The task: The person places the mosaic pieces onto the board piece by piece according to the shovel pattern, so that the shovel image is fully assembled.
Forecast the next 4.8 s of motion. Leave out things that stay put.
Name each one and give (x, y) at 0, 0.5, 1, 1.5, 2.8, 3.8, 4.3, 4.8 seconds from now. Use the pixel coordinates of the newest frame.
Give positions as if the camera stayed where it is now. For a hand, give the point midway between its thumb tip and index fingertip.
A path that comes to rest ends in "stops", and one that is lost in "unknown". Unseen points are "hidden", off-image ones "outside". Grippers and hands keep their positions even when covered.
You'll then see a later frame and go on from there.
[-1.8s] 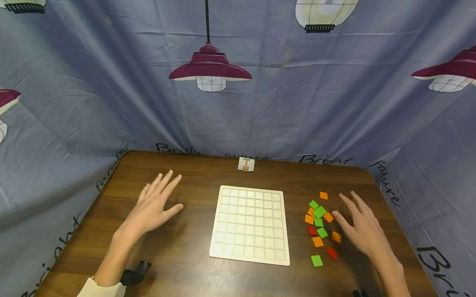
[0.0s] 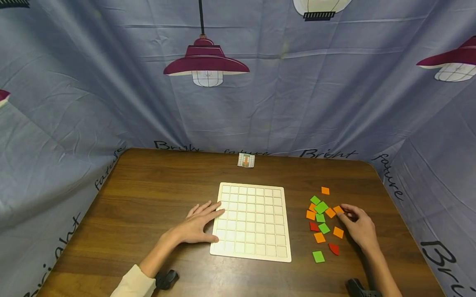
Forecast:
green square tile: (323, 205) (323, 205) (323, 205) (323, 205) (321, 204) (315, 197) (287, 191) (268, 192)
right hand: (345, 210) (344, 210) (336, 206) (329, 206) (325, 204) (319, 197) (290, 193) (270, 193)

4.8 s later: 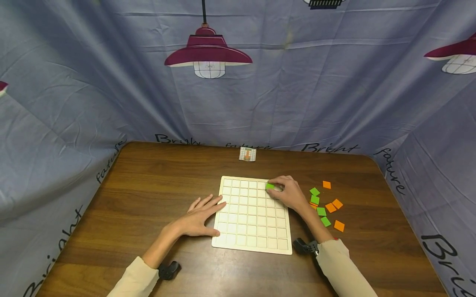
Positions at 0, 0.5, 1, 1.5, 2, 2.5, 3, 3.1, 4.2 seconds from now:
green square tile: (315, 200) (315, 200) (315, 200) (315, 200) (315, 200) (315, 200) (315, 199) (315, 199) (303, 189)
right hand: (272, 187) (264, 186) (263, 186) (265, 184) (289, 183) (318, 190) (322, 199) (322, 200) (309, 190)

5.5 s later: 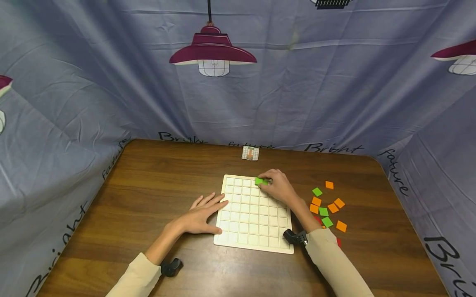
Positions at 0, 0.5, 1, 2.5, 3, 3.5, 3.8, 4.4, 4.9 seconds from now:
green square tile: (317, 191) (317, 191) (317, 191) (317, 191) (315, 190) (316, 190) (316, 190) (317, 191) (303, 183)
right hand: (263, 182) (259, 184) (260, 183) (329, 193) (324, 190) (323, 189) (322, 189) (323, 191) (308, 183)

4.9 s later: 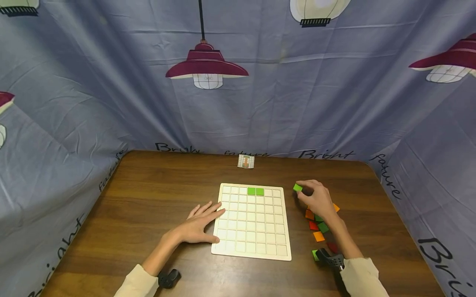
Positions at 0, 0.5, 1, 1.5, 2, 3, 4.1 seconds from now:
green square tile: (297, 188) (267, 187) (248, 189) (243, 190) stops
right hand: (302, 189) (272, 188) (252, 190) (247, 191) (247, 190) (307, 184) (329, 189)

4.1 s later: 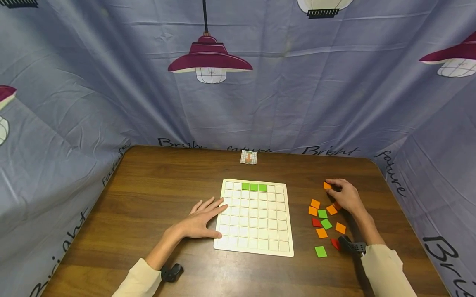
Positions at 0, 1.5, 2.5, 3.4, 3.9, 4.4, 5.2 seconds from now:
orange square tile: (327, 186) (284, 181) (255, 193) stops
right hand: (333, 186) (288, 182) (257, 194) (269, 191) (296, 189) (325, 194) (344, 204)

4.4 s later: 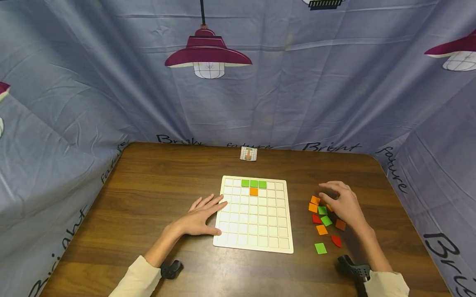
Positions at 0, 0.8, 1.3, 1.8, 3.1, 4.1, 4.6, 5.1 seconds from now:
orange square tile: (338, 202) (338, 201) (338, 201) (332, 195) (259, 196) (254, 200) stops
right hand: (325, 191) (344, 201) (345, 202) (339, 196) (264, 196) (258, 201) (268, 196) (298, 192)

